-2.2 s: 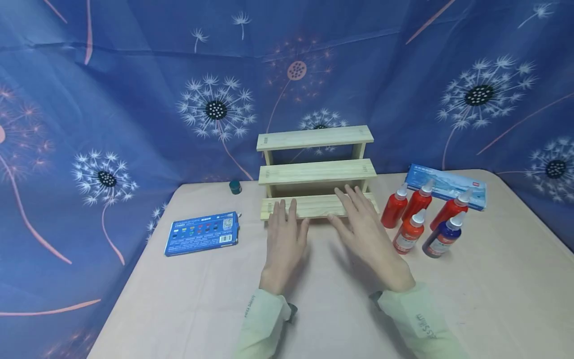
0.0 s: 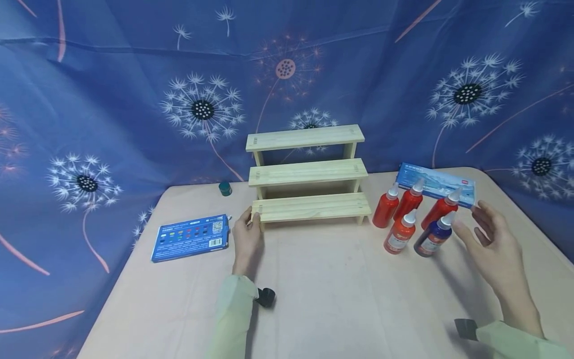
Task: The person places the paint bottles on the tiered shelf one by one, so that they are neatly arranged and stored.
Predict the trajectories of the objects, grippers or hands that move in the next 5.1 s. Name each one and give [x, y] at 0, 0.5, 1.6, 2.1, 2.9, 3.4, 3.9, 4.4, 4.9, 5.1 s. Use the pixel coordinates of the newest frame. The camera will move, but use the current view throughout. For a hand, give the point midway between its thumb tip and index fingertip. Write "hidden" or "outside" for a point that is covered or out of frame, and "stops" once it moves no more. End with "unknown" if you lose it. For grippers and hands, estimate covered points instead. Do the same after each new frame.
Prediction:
blue paint bottle: [433, 236] [433, 236] [432, 234] [436, 236] [416, 245] [392, 248] [376, 235] [356, 220] [346, 201] [343, 194]
right hand: [478, 212] [472, 220] [439, 228] [445, 230] [422, 238] [396, 243] [381, 230] [361, 214] [351, 195] [348, 188]

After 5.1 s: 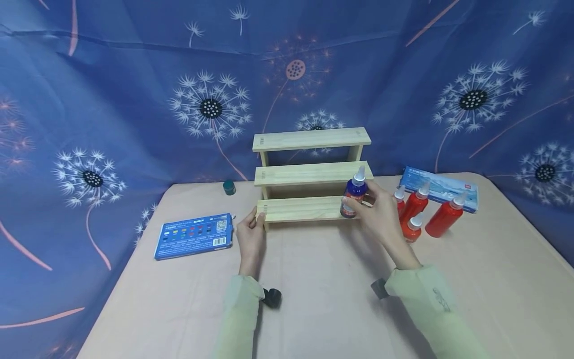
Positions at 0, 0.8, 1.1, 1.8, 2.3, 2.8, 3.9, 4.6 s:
blue paint bottle: [353, 194] [347, 169] [346, 161] [343, 153] stops
right hand: [356, 189] [349, 163] [348, 153] [344, 147] [344, 150] [358, 151] [427, 185] [430, 222]

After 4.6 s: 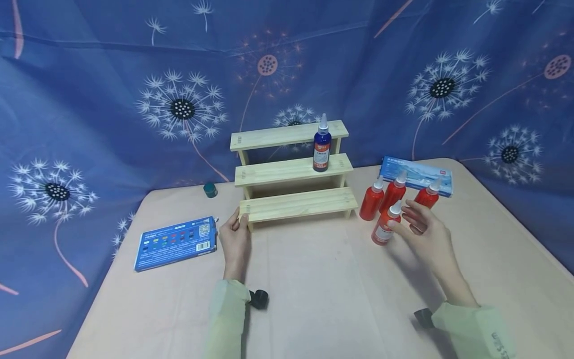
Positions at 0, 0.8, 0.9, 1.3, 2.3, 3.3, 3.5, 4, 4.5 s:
orange paint bottle: [387, 225] [383, 225] [383, 225] [375, 224] [337, 202] [305, 181] [298, 176] [289, 163] [284, 155]
right hand: [407, 210] [389, 220] [389, 220] [383, 218] [343, 197] [307, 178] [300, 173] [291, 158] [283, 151]

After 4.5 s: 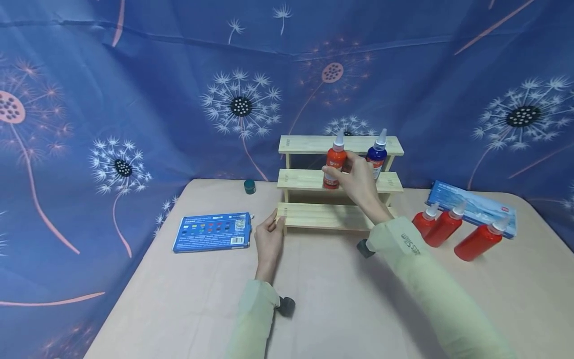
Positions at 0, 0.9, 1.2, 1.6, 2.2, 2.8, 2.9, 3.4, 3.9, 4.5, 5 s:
right hand: [334, 160] [330, 160] [332, 161] [344, 174] [381, 206] [427, 233] [438, 238] [490, 250] [512, 251] [497, 233] [494, 236]

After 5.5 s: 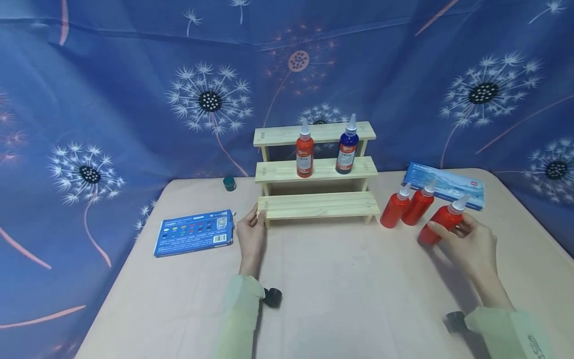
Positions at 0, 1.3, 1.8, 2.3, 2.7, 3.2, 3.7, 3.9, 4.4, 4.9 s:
red paint bottle: [441, 223] [372, 208] [356, 194] [349, 191] stops
right hand: [449, 216] [378, 201] [360, 187] [354, 184] [354, 185] [367, 183] [399, 174] [422, 170] [457, 183] [439, 198]

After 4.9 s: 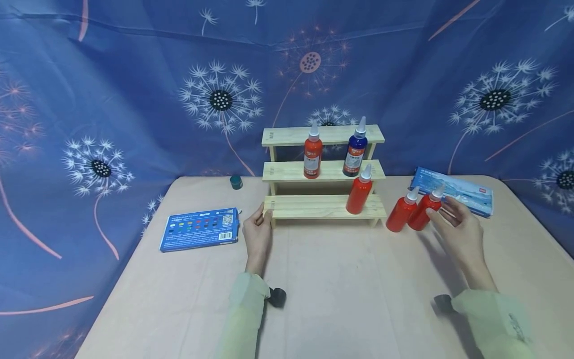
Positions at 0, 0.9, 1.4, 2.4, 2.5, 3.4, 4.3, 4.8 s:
red paint bottle: [425, 210] [428, 215] [434, 219] [379, 220] [371, 219] [331, 198] [327, 194] [327, 195]
right hand: [448, 203] [438, 205] [445, 211] [386, 212] [376, 213] [333, 194] [329, 189] [340, 176]

